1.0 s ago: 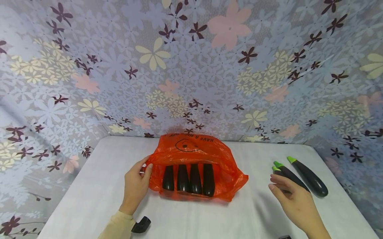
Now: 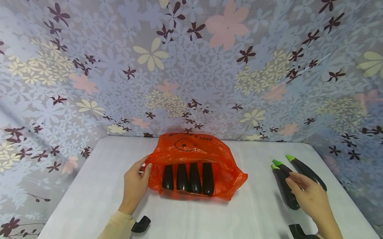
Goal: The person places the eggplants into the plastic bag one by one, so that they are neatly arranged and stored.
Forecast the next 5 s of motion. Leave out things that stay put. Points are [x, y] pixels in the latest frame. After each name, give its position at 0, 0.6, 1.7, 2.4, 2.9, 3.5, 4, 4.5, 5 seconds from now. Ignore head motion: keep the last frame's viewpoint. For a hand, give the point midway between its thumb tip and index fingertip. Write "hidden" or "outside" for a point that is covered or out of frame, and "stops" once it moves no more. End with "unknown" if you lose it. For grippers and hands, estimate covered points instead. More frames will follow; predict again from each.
dark purple eggplant with green stem: [286, 189] [286, 189] [286, 189] [284, 190] [285, 188] [279, 186] [273, 186] [266, 185] [260, 187]
right hand: [292, 174] [301, 177] [299, 188] [296, 187] [296, 185] [290, 180] [286, 177] [282, 175] [276, 175]

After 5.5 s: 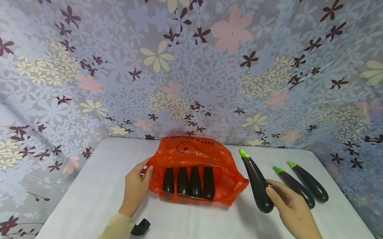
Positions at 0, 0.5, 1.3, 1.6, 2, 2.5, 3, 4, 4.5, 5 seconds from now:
dark purple eggplant with green stem: [258, 183] [245, 186] [220, 197] [210, 200] [202, 199] [189, 195] [181, 189] [177, 180] [175, 179] [174, 179]
right hand: [269, 181] [254, 183] [229, 194] [219, 197] [211, 195] [199, 192] [190, 188] [184, 174] stops

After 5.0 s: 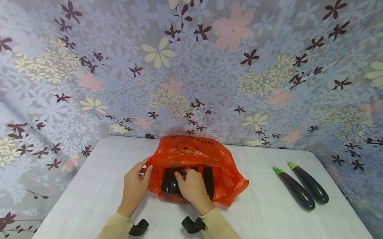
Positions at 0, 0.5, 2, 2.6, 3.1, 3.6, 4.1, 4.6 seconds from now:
right hand: [183, 173] [185, 173] [214, 178] [229, 177] [245, 175] [259, 174] [273, 171] [286, 173]

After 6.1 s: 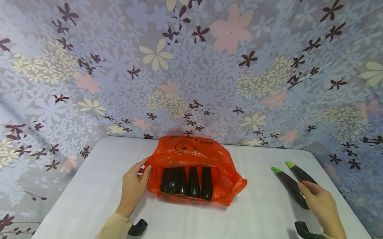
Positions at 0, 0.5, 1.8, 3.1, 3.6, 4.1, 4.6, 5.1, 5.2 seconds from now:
dark purple eggplant with green stem: [293, 188] [292, 188] [290, 188] [282, 185] [274, 182] [269, 180] [262, 177] [259, 174] [258, 173]
right hand: [306, 180] [306, 183] [303, 185] [295, 181] [288, 180] [282, 177] [277, 177] [274, 176] [272, 177]

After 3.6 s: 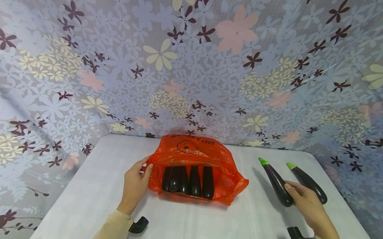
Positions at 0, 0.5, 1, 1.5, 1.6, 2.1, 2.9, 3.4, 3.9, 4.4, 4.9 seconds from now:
dark purple eggplant with green stem: [278, 183] [273, 180] [268, 179] [266, 178] [264, 178] [256, 180] [242, 185] [235, 189] [228, 194] [223, 196] [217, 197]
right hand: [289, 181] [284, 178] [278, 177] [275, 177] [274, 177] [265, 178] [251, 183] [244, 187] [238, 192] [233, 194] [226, 194]

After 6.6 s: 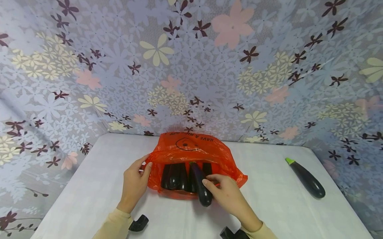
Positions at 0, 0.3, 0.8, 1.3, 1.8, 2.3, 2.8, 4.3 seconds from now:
dark purple eggplant with green stem: [200, 183] [198, 180] [195, 179] [193, 177] [191, 177] stops
right hand: [208, 179] [205, 177] [201, 174] [200, 170] [198, 170] [196, 172] [197, 171] [214, 174]

